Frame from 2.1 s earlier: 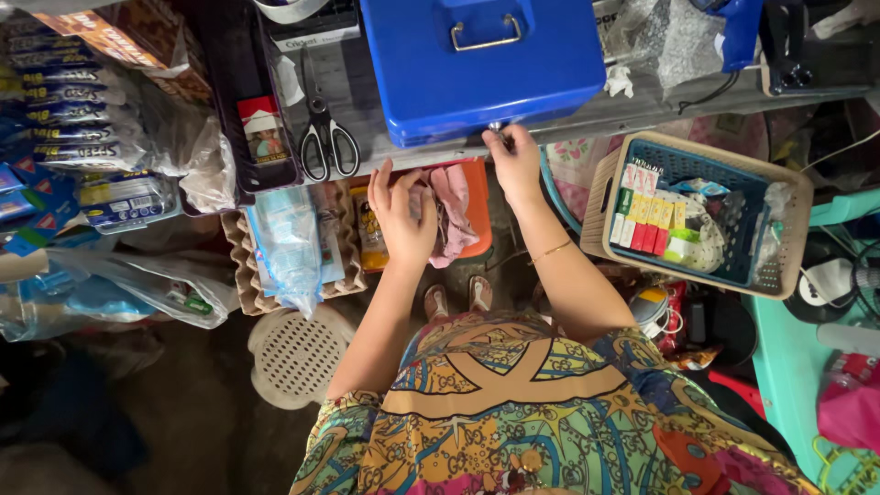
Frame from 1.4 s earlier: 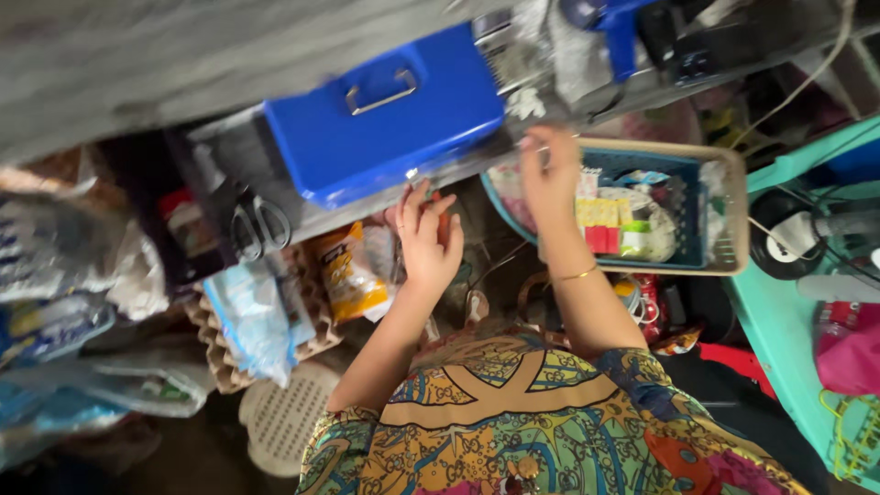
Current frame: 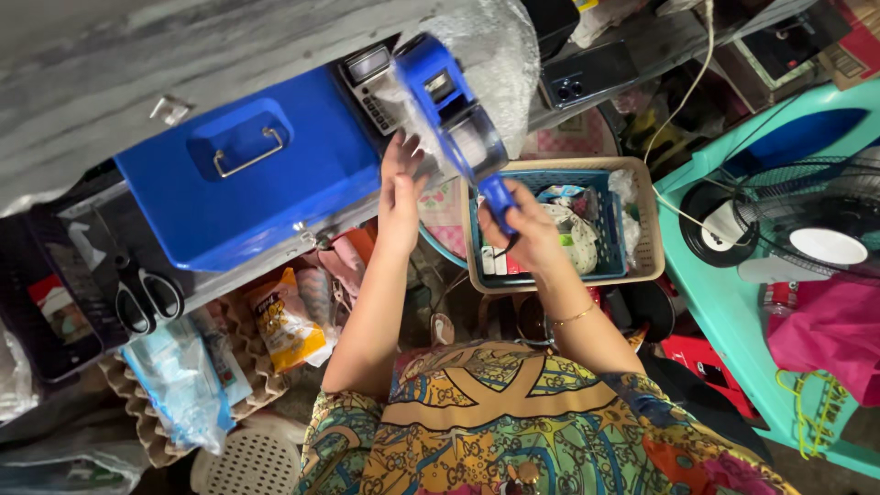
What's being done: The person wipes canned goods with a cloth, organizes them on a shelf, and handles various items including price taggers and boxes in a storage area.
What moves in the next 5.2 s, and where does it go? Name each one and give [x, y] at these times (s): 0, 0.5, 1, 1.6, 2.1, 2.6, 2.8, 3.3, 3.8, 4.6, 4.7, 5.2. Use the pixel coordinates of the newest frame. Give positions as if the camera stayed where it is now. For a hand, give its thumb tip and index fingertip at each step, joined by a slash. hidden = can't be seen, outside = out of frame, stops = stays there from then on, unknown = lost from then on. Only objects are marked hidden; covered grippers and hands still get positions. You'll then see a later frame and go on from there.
blue price tag gun: [451, 113] [365, 198] [326, 262] [233, 349] [207, 360] [161, 370] [150, 377] [162, 378] [161, 372] [157, 383] [151, 385] [146, 389]
left hand: [401, 174]/[395, 137] [348, 229]/[369, 193] [313, 266]/[358, 226] [266, 312]/[318, 266] [252, 329]/[309, 277] [305, 372]/[196, 279] [278, 373]/[207, 276] [278, 375]/[215, 275] [261, 380]/[214, 273] [258, 385]/[217, 270] stops
right hand: [517, 211]/[494, 186] [458, 261]/[433, 251] [405, 239]/[388, 220] [298, 268]/[279, 251] [290, 264]/[274, 248] [288, 254]/[275, 237] [286, 260]/[270, 240] [292, 254]/[292, 242] [303, 250]/[287, 242] [301, 262]/[288, 246] [297, 263]/[287, 249] [298, 266]/[289, 254]

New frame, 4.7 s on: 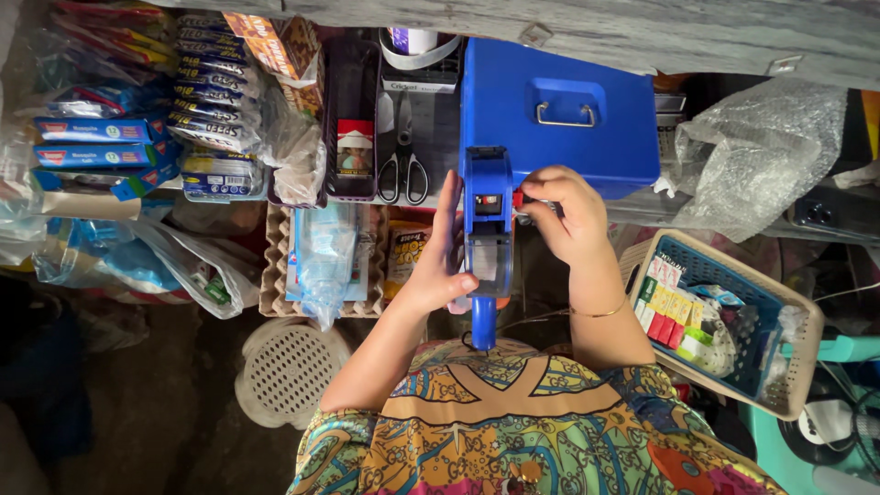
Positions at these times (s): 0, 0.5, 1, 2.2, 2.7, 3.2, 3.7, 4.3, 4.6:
blue price tag gun: [487, 227] [489, 228] [489, 229] [488, 185] [701, 210] [732, 187] [746, 170] [725, 194] [718, 195]
red and yellow CDO Karne Norte can: hidden hidden hidden hidden outside outside outside [704, 36] [687, 63]
left hand: [472, 281]/[450, 176] [471, 281]/[453, 175] [472, 280]/[454, 174] [542, 284]/[433, 166] [583, 66]/outside outside outside [630, 10]/outside [633, 49]/outside
right hand: [518, 203]/[529, 187] [520, 206]/[533, 191] [520, 200]/[534, 191] [481, 265]/[482, 206] [573, 245]/[631, 175] [600, 233]/[616, 206] [614, 225]/[604, 194] [647, 279]/[708, 165] [631, 277]/[630, 215]

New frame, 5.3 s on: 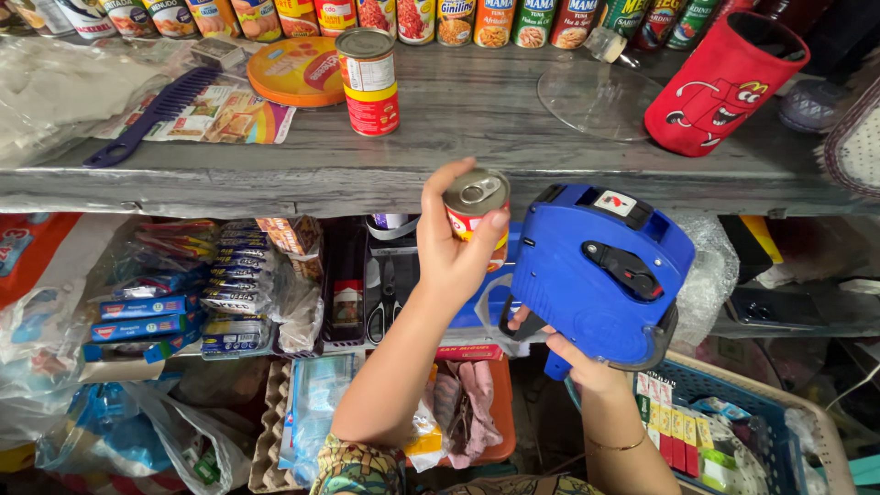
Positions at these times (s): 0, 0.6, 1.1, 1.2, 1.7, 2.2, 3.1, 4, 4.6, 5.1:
blue price tag gun: [600, 278] [612, 275] [581, 277] [585, 277] [572, 266] [565, 264] [523, 235] [525, 249] [531, 251] [520, 271]
red and yellow CDO Karne Norte can: [477, 220] [490, 98] [481, 95] stops
red and yellow CDO Karne Norte can: [369, 83] [369, 83] [375, 93] [377, 118] [378, 172] [371, 174] [372, 159] [399, 201] [401, 200] [375, 218]
left hand: [502, 212]/[465, 166] [508, 95]/[441, 41] [395, 81]/[342, 32] [368, 96]/[364, 68] [326, 152]/[369, 117] [333, 155]/[337, 116] [402, 177]/[332, 147] [371, 194]/[360, 156] [362, 192]/[354, 157] [380, 201]/[345, 188]
right hand: [547, 340]/[550, 324] [549, 334]/[548, 321] [530, 338]/[522, 327] [527, 333]/[527, 305] [519, 325]/[523, 308] [511, 329]/[511, 308] [515, 309]/[494, 284] [497, 326]/[481, 295] [536, 336]/[518, 289] [536, 341]/[528, 295]

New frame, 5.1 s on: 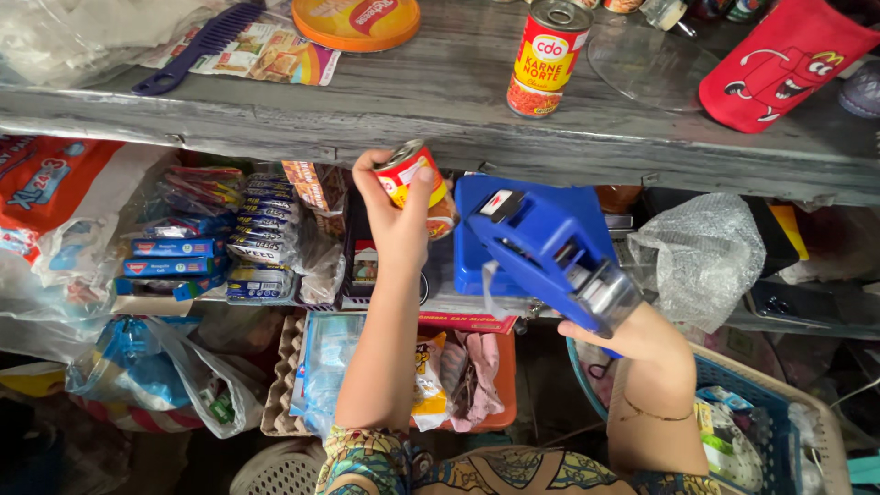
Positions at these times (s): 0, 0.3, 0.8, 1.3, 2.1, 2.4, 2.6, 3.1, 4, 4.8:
blue price tag gun: [553, 261] [500, 234] [477, 230] [544, 136] stops
red and yellow CDO Karne Norte can: [547, 58] [547, 58] [547, 58] [547, 58] [565, 59] [562, 42] [560, 53] [548, 89] [502, 64] [504, 44]
red and yellow CDO Karne Norte can: [417, 190] [386, 182] [389, 192] [411, 133] [499, 52] [497, 38] [500, 53] [508, 93] [462, 63] [463, 53]
left hand: [426, 173]/[390, 156] [404, 167]/[357, 155] [395, 184]/[364, 159] [435, 140]/[391, 91] [516, 101]/outside [510, 92]/outside [513, 108]/[479, 12] [434, 65]/[394, 5] [397, 43]/outside outside
right hand: [563, 332]/[560, 286] [529, 288]/[546, 258] [490, 274]/[516, 241] [537, 124]/[580, 80] [534, 88]/outside [531, 78]/outside [534, 95]/[565, 6] [502, 116]/[526, 58] [461, 83]/[479, 24] [465, 45]/outside

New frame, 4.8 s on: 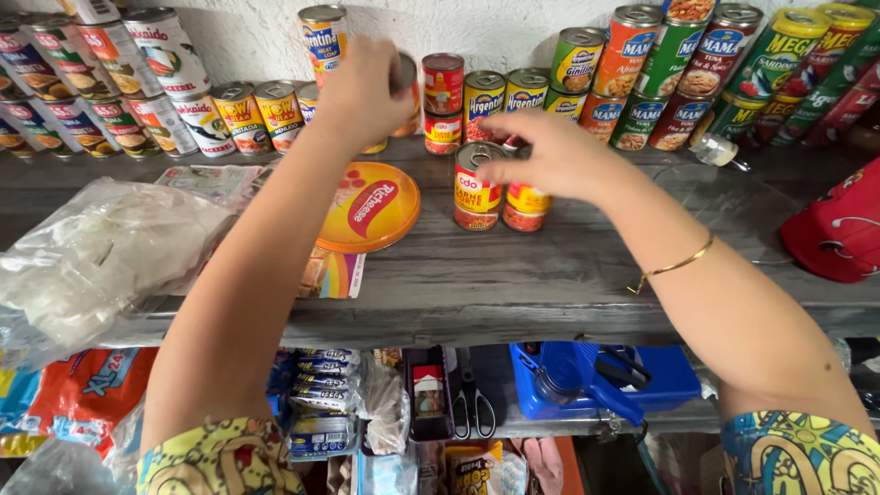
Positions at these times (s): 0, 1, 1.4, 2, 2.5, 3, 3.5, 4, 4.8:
red and yellow CDO Karne Norte can: [527, 197] [527, 197] [511, 191] [429, 143] [433, 132] [431, 141] hidden hidden hidden
red and yellow CDO Karne Norte can: [477, 186] [526, 123] [530, 115] [435, 76] [435, 54] [436, 67] stops
red and yellow CDO Karne Norte can: [403, 94] [525, 47] [544, 32] outside [413, 2] [406, 73] [426, 139] [433, 148] [415, 122]
round orange Richeese lid: [366, 206] [366, 206] [366, 206] [366, 206] [366, 206] [366, 206] [366, 206] [366, 206] [389, 202]
left hand: [404, 94]/[391, 74] outside/[496, 7] [571, 16]/[543, 4] [454, 22]/outside [443, 1]/outside [432, 90]/[399, 78] [443, 172]/[397, 138] [436, 179]/[403, 153] [361, 239]/[345, 213]
right hand: [478, 181]/[478, 124] [537, 117]/[549, 43] [518, 188]/[516, 157] [422, 146]/[429, 116] [434, 123]/[423, 91] [440, 133]/[441, 106] [457, 140]/[455, 121] [436, 144]/[447, 116] [417, 291]/[408, 219]

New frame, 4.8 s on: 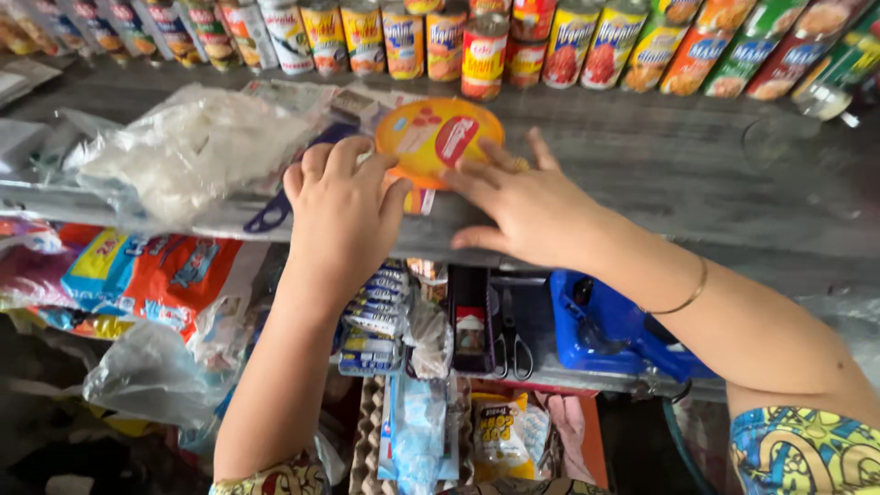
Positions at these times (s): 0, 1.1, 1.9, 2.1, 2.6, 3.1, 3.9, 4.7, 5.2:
round orange Richeese lid: [439, 140] [534, 191] [534, 191] [534, 191] [534, 191] [534, 191] hidden hidden hidden
clear plastic bag with white contents: [193, 148] [193, 148] [175, 147] [173, 128] [200, 137] [216, 160] outside outside outside
colorful printed paper flyer: [351, 138] [340, 169] [346, 183] [299, 175] [363, 163] [380, 159] hidden hidden hidden
small clear packet with purple print: hidden [386, 142] [402, 146] [370, 152] [398, 149] [398, 149] hidden hidden hidden
left hand: [403, 185]/[389, 158] [377, 216]/[366, 202] [172, 186]/[147, 159] [205, 157]/[170, 134] [253, 170]/[215, 141] [268, 206]/[231, 186] outside outside outside
right hand: [456, 241]/[450, 168] [429, 190]/[435, 153] [444, 135]/[451, 130] [383, 195]/[375, 151] [330, 235]/[341, 202] [331, 302]/[329, 288] [325, 463]/[313, 423] outside/[241, 486] outside/[148, 493]

